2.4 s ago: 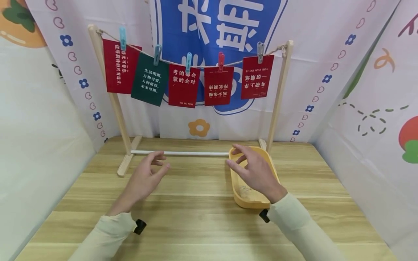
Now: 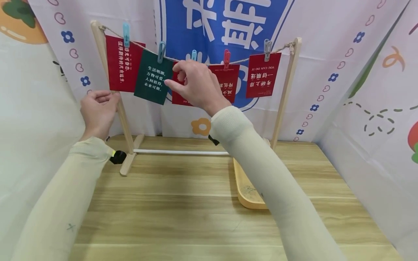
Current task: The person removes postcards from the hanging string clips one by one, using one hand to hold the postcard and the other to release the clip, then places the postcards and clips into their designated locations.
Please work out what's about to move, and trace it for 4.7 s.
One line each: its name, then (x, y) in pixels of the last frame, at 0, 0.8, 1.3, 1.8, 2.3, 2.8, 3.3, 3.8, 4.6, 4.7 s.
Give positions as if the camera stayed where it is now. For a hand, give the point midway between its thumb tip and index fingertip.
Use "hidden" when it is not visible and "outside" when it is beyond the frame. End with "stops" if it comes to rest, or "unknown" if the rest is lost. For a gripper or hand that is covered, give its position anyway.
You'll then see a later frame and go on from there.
left hand: (110, 92) (111, 88) (108, 87) (108, 85) (105, 83) stops
right hand: (165, 77) (142, 52) (125, 38) (125, 35) (117, 33) (116, 31) (116, 26) (117, 19) (121, 11) (123, 12)

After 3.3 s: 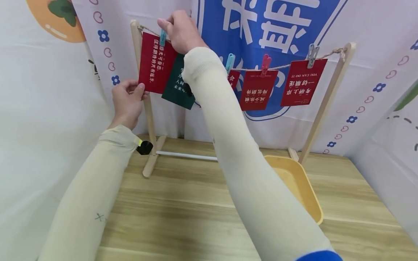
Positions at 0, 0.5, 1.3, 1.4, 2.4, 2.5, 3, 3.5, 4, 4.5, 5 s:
red postcard with two lines of white text: (156, 63) (157, 61) (156, 63) (157, 63) (158, 66) (158, 65) (157, 64) (155, 69) (157, 70) (156, 74) (155, 80)
light blue clothespin: (163, 36) (165, 32) (167, 28) (169, 29) (174, 32) (173, 32) (177, 35) (183, 38) (183, 51) (184, 70) (185, 84)
left hand: (138, 83) (140, 81) (139, 82) (139, 83) (140, 84) (139, 84) (137, 83) (134, 86) (135, 88) (134, 93) (133, 99)
right hand: (155, 25) (157, 18) (162, 10) (163, 11) (168, 21) (168, 21) (170, 27) (176, 28) (175, 42) (175, 63) (178, 77)

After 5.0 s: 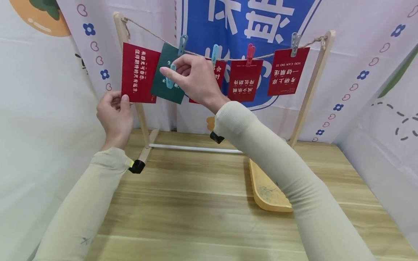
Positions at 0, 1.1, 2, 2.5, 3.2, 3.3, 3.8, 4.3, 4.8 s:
red postcard with two lines of white text: (140, 73) (135, 89) (135, 106) (145, 115) (160, 131) (161, 132) (165, 139) (169, 146) (173, 153)
light blue clothespin: (170, 76) (198, 94) (223, 118) (236, 126) (248, 138) (248, 139) (253, 144) (255, 147) (261, 151)
left hand: (121, 93) (116, 108) (117, 124) (125, 132) (139, 147) (140, 148) (146, 154) (149, 160) (153, 165)
right hand: (162, 70) (190, 89) (216, 113) (228, 122) (240, 134) (241, 135) (246, 139) (248, 142) (253, 147)

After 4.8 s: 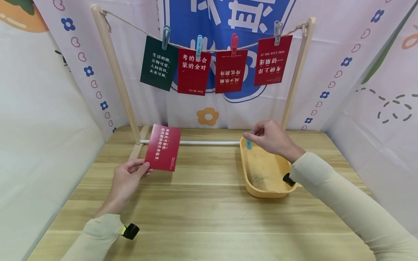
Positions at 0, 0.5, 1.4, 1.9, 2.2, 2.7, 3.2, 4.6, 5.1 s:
red postcard with two lines of white text: (163, 148) (167, 153) (161, 158) (159, 158) (158, 159) (156, 159) (155, 160) (152, 161) (151, 161)
light blue clothespin: (250, 141) (255, 143) (253, 146) (252, 146) (251, 147) (252, 149) (249, 151) stops
left hand: (143, 161) (148, 167) (142, 169) (139, 170) (139, 169) (137, 170) (136, 170) (133, 173) (131, 173)
right hand: (242, 138) (246, 141) (247, 143) (246, 143) (244, 144) (244, 144) (242, 146) stops

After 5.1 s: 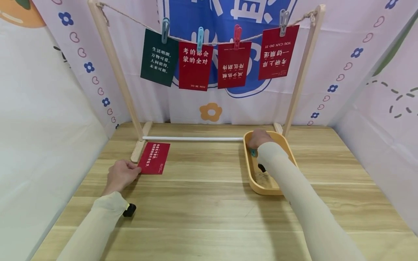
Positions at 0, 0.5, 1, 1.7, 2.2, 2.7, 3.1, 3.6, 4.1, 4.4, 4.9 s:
left hand: (134, 171) (133, 172) (133, 171) (141, 165) (146, 161) (147, 154) (146, 145) (146, 137) (145, 131) (147, 128) (144, 118)
right hand: (245, 145) (245, 145) (245, 145) (244, 146) (249, 139) (238, 127) (229, 121) (216, 112) (204, 101) (202, 94) (195, 85)

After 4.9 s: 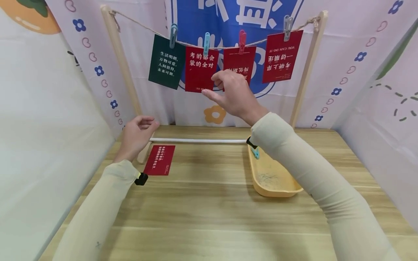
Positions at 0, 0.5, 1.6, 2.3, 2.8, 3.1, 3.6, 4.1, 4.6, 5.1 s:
left hand: (152, 120) (146, 114) (142, 95) (144, 87) (141, 79) (144, 77) (145, 79) stops
right hand: (202, 88) (196, 78) (187, 57) (179, 47) (172, 36) (171, 34) (168, 34) (164, 32) (162, 28) (161, 28)

